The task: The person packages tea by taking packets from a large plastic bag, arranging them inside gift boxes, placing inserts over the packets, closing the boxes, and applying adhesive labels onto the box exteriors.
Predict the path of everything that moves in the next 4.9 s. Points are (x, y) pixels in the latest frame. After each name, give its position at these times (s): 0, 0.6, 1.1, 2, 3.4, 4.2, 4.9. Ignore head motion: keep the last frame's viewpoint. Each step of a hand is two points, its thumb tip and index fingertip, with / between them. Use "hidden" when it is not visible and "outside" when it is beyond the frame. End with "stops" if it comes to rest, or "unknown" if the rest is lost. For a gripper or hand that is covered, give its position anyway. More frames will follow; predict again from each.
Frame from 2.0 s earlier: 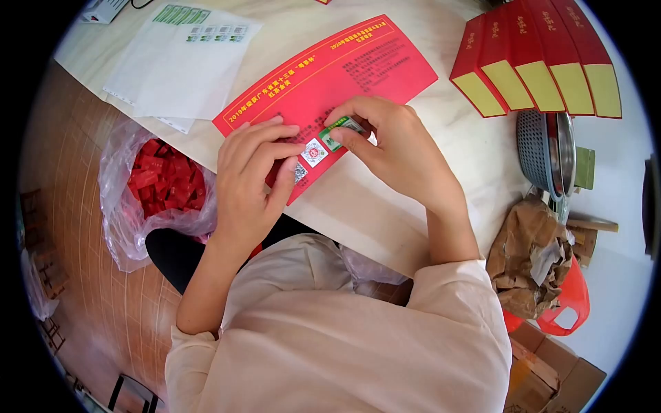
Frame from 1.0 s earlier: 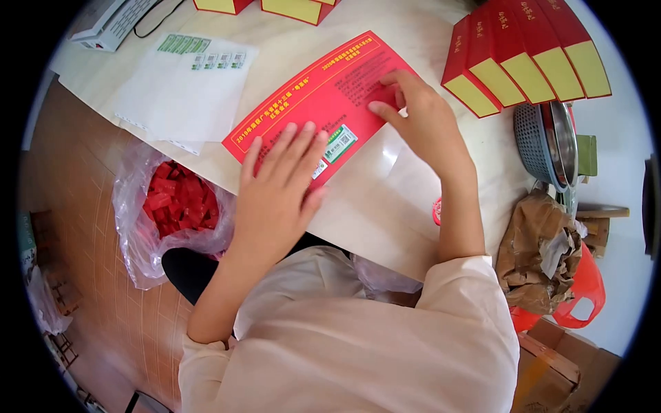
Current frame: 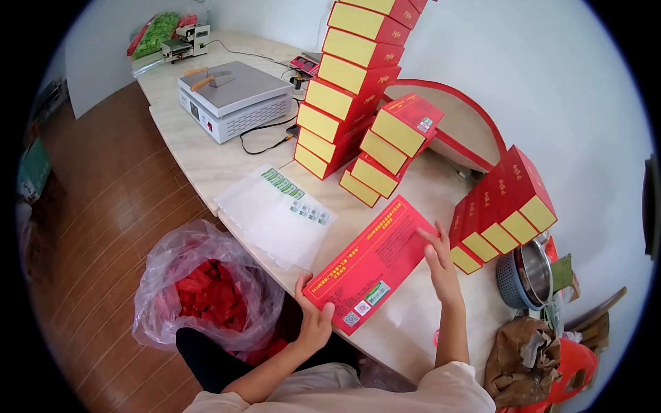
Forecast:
red gift box with labels: (370, 264) (364, 247) (426, 184) (415, 97) hidden hidden hidden
red gift box with gold emblem: (530, 188) (530, 188) (530, 188) (530, 188) (393, 278) (383, 301) (371, 278)
green and white adhesive label: (377, 293) (389, 258) (456, 214) (437, 97) hidden hidden hidden
left hand: (336, 302)/(302, 275) (354, 282)/(332, 267) (364, 291)/(357, 256) (359, 295)/(361, 286) (347, 281)/(338, 256) (324, 300)/(314, 281) (355, 259)/(358, 233)
right hand: (425, 243)/(422, 240) (392, 267)/(392, 259) (455, 234)/(453, 209) (424, 116)/(440, 103) (404, 317)/(437, 270) (453, 289)/(445, 274) (424, 295)/(425, 274)

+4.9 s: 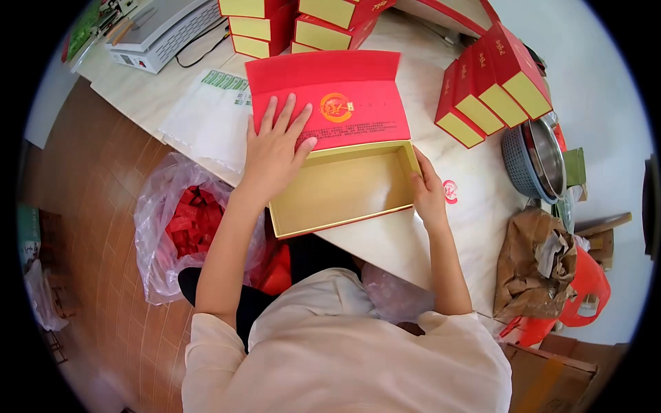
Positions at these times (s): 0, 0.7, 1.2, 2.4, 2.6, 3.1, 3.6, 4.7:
red gift box with gold emblem: (339, 160) (304, 131) stops
large clear plastic bag of red tea packets: (192, 225) (192, 225) (192, 225) (191, 237) (201, 235) (216, 231) (214, 238) (195, 255)
left hand: (310, 139)/(307, 105) (194, 281)/(200, 273) (195, 333)/(196, 325) (160, 299)/(155, 299) (172, 282)/(169, 279) (183, 259)/(161, 255) (141, 273)/(144, 268) (156, 286)/(150, 283)
right hand: (414, 174)/(412, 148) (361, 161)/(366, 133) (204, 267)/(204, 251) (209, 310)/(208, 304) (224, 325)/(224, 317) (179, 210)/(181, 182) (210, 186)/(221, 176) (182, 237)/(175, 228)

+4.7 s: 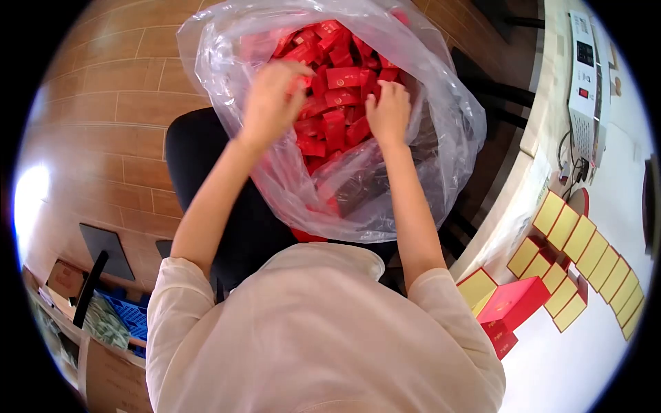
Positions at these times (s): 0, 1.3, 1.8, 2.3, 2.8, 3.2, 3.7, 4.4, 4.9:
bunch of red tea packets: hidden (309, 98) (322, 109) (306, 98) (316, 121) (286, 111) (289, 103) (292, 96) (345, 134)
left hand: (297, 84)/(301, 71) (310, 108)/(312, 93) (336, 117)/(323, 86) (323, 102)/(306, 86) (328, 132)/(311, 107) (287, 90)/(272, 105) (295, 80)/(279, 97) (301, 76)/(278, 93) (358, 129)/(333, 97)
right hand: (368, 97)/(382, 83) (317, 137)/(334, 112) (374, 98)/(370, 92) (319, 125)/(323, 117) (320, 102)/(322, 100) (291, 87)/(300, 84) (324, 74)/(311, 77) (326, 71)/(344, 57) (354, 160)/(361, 157)

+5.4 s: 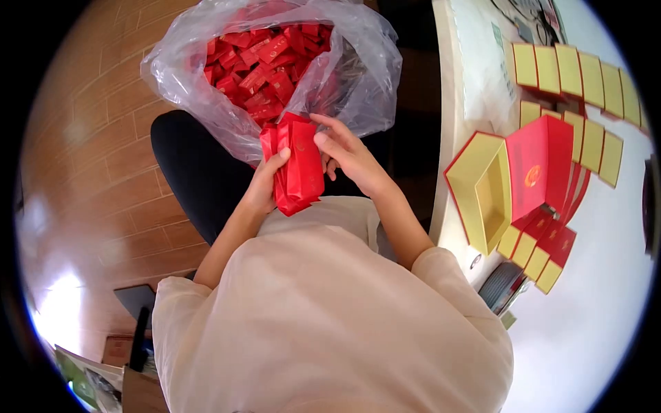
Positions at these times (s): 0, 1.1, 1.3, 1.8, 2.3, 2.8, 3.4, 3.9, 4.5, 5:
red gift box with gold emblem: (506, 186) (506, 186) (506, 186) (506, 186) (506, 186) (504, 175) (514, 137) stops
bunch of red tea packets: (293, 163) (508, 194) (499, 196) (496, 196) (490, 193) (481, 184) (503, 164) stops
left hand: (285, 148)/(296, 140) (529, 189)/(526, 158) (519, 182)/(512, 160) (518, 177)/(509, 164) (506, 168)/(513, 153) (476, 197)/(477, 149) (391, 121)/(388, 100) (225, 96)/(230, 91) (228, 92)/(228, 94) (224, 85)/(214, 98)
right hand: (321, 134)/(313, 122) (525, 188)/(517, 171) (520, 182)/(507, 169) (514, 179)/(502, 168) (503, 173)/(503, 174) (505, 176)/(493, 176) (520, 137)/(522, 131) (272, 93)/(284, 69) (245, 103)/(242, 96) (254, 95)/(246, 67)

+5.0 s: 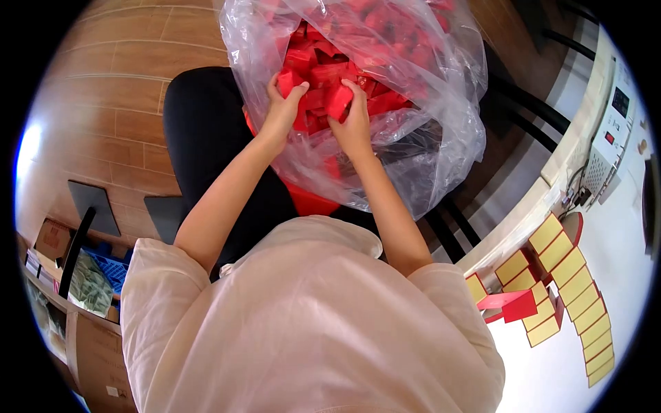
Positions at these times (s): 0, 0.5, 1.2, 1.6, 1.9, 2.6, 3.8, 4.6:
bunch of red tea packets: (292, 93) (304, 100) (318, 106) (314, 97) (323, 99) (349, 132) (464, 349) (458, 321)
left hand: (306, 84)/(281, 77) (320, 87)/(294, 82) (314, 86)/(306, 84) (325, 90)/(311, 80) (318, 85)/(335, 91) (353, 131)/(346, 99) (471, 356)/(487, 340) (475, 324)/(480, 314)
right hand: (329, 112)/(344, 80) (359, 69)/(356, 45) (334, 109)/(338, 94) (356, 86)/(359, 74) (362, 78)/(366, 58) (392, 122)/(389, 119) (477, 352)/(484, 339) (476, 322)/(476, 307)

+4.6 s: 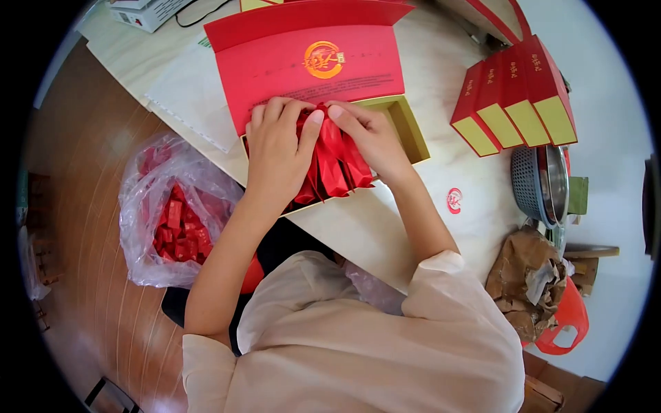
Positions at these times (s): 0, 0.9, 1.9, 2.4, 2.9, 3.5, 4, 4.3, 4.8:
red gift box with gold emblem: (325, 114) (325, 114) (324, 113) (317, 116) (311, 114) (291, 102) (251, 103) stops
bunch of red tea packets: (328, 155) (303, 162) (336, 161) (334, 158) (334, 152) (318, 149) (259, 143) (259, 143) hidden
left hand: (321, 117)/(309, 110) (239, 148)/(241, 138) outside (187, 27)/(184, 4) (137, 57)/(138, 50) (283, 194)/(239, 142) (177, 218)/(169, 201) (162, 262)/(162, 257) (163, 249)/(167, 246)
right hand: (332, 110)/(325, 108) (332, 117)/(337, 113) (345, 99)/(347, 111) (340, 96)/(342, 108) (338, 96)/(338, 103) (316, 104)/(333, 121) (207, 126)/(222, 103) (173, 235)/(164, 227) (205, 232)/(195, 230)

